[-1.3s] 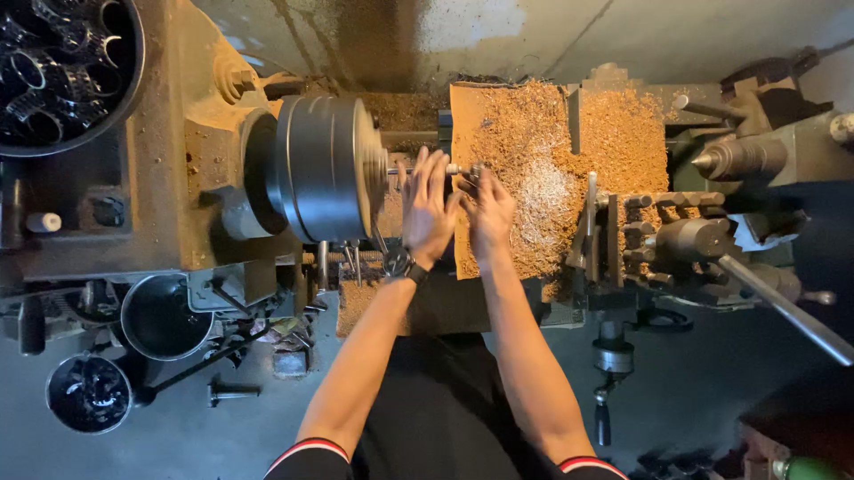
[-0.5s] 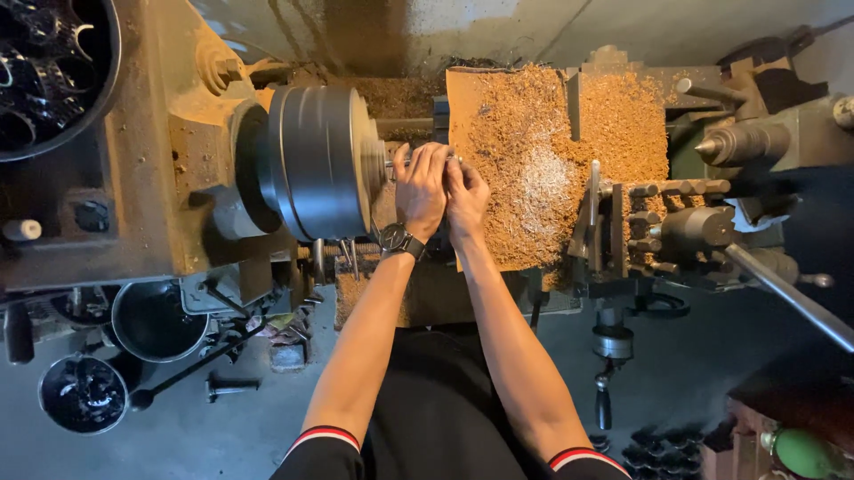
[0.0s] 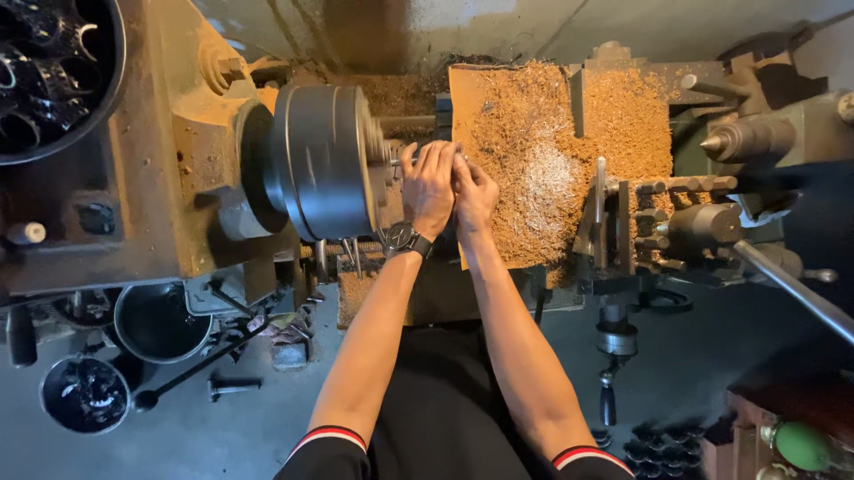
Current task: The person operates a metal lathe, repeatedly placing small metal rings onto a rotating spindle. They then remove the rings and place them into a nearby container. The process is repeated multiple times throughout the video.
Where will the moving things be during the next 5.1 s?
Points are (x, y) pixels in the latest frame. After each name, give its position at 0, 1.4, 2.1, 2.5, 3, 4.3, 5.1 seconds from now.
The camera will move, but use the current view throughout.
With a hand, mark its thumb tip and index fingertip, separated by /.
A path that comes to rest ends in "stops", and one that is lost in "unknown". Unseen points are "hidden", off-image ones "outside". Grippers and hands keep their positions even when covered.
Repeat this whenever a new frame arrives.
small shiny metal ring: (458, 152) hidden hidden hidden hidden hidden (479, 276)
left hand: (452, 161)/(455, 143) (450, 161)/(453, 137) (456, 161)/(456, 140) (455, 159)/(454, 136) (453, 159)/(454, 142) (456, 194)/(457, 163) (468, 284)/(470, 267)
right hand: (460, 158)/(451, 160) (459, 157)/(451, 165) (460, 156)/(451, 157) (459, 154)/(450, 163) (462, 154)/(451, 164) (485, 158)/(474, 169) (474, 286)/(490, 263)

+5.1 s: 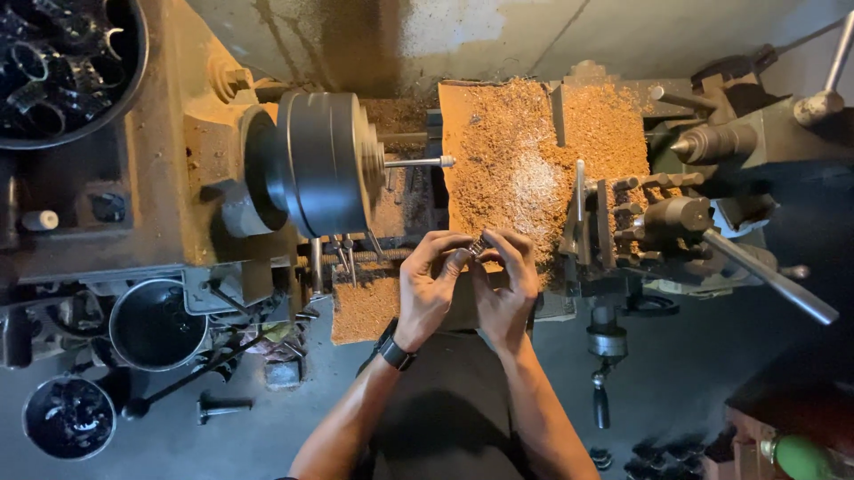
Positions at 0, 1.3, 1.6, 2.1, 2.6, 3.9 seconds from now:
small shiny metal ring: (476, 247) (462, 157) (455, 154) (456, 152) hidden (498, 192)
left hand: (466, 254)/(467, 239) (455, 183)/(447, 142) (446, 160)/(449, 142) (451, 156)/(450, 139) (450, 155)/(450, 136) (465, 216)/(463, 201)
right hand: (472, 258)/(486, 231) (466, 159)/(464, 151) (456, 159)/(450, 154) (458, 157)/(449, 156) (457, 154)/(448, 161) (487, 199)/(504, 177)

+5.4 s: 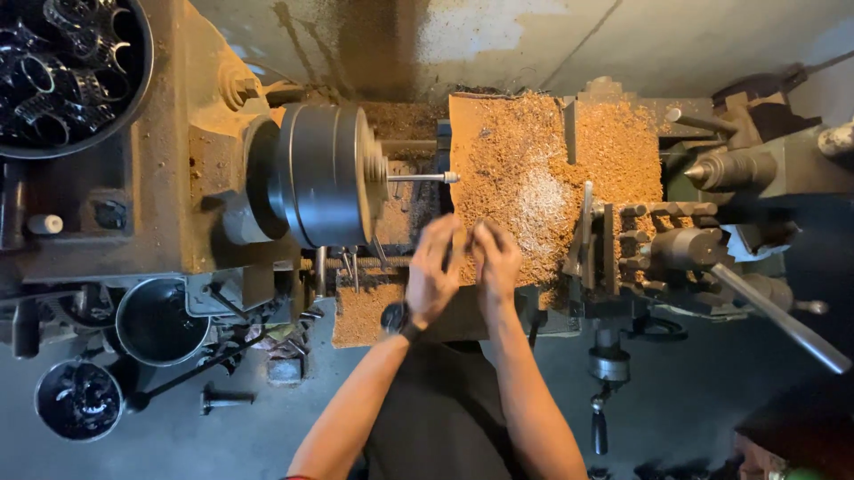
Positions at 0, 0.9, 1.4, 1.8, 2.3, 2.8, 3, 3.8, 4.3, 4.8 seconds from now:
small shiny metal ring: hidden hidden (454, 171) (453, 168) (454, 169) (455, 169) (456, 169) (493, 192) (408, 289) hidden
left hand: (464, 251)/(463, 225) (446, 174)/(451, 157) (450, 178)/(449, 158) (447, 174)/(447, 155) (447, 175)/(449, 154) (448, 174)/(450, 154) (448, 178)/(451, 157) (458, 237)/(460, 209) (414, 310)/(406, 299) (210, 338)/(180, 336)
right hand: (482, 229)/(479, 220) (458, 172)/(449, 184) (458, 177)/(451, 172) (458, 174)/(450, 170) (457, 169)/(447, 175) (457, 171)/(450, 183) (456, 174)/(450, 172) (482, 193)/(491, 183) (424, 305)/(426, 269) (376, 317)/(370, 302)

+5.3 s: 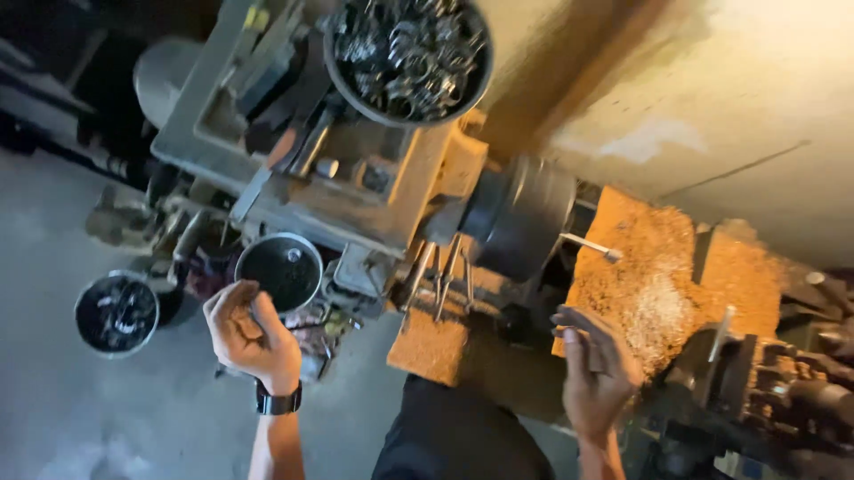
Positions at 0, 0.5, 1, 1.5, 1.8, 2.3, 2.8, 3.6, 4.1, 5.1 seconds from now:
small shiny metal ring: hidden hidden hidden (615, 313) (609, 256) (604, 243) (604, 245) (604, 241) (605, 242) hidden
left hand: (256, 287)/(243, 282) outside (534, 103)/(546, 88) (612, 323)/(617, 288) (603, 269)/(610, 232) (603, 248)/(613, 234) stops
right hand: (573, 331)/(574, 313) (590, 343)/(624, 305) (636, 345)/(631, 324) (607, 322)/(603, 308) (613, 259)/(608, 252) (598, 251)/(589, 245) (596, 249)/(580, 251) (597, 246)/(584, 246) (598, 247)/(581, 250) (602, 245)/(588, 242)

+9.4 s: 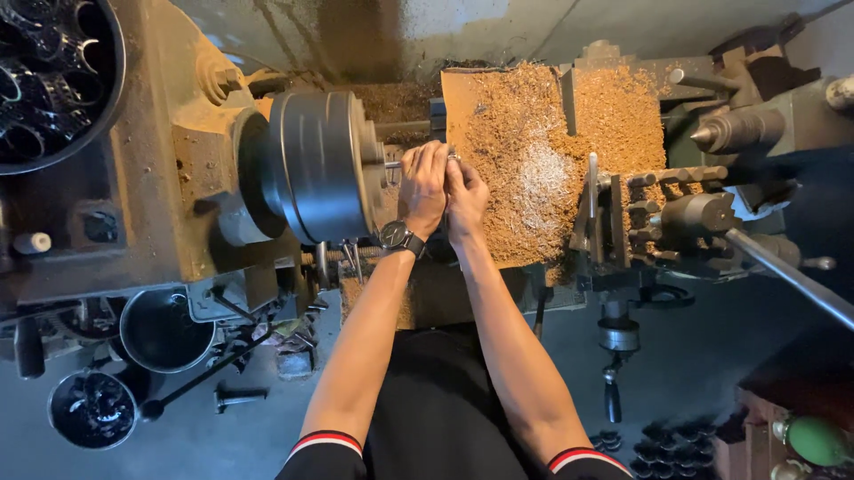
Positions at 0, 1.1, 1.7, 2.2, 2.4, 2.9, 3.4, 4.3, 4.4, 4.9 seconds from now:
small shiny metal ring: (452, 156) hidden (494, 239) (482, 238) (479, 239) (462, 156) (452, 148) stops
left hand: (446, 161)/(447, 141) (444, 179)/(444, 147) (464, 244)/(475, 238) (467, 260)/(472, 237) (462, 261)/(469, 235) (455, 182)/(437, 142) (446, 158)/(447, 140) stops
right hand: (455, 159)/(445, 162) (459, 156)/(453, 168) (485, 248)/(504, 222) (481, 248)/(478, 233) (477, 245)/(472, 235) (471, 164)/(467, 156) (454, 155)/(444, 159) (454, 151)/(447, 161) (454, 155)/(443, 157) (454, 159)/(446, 157)

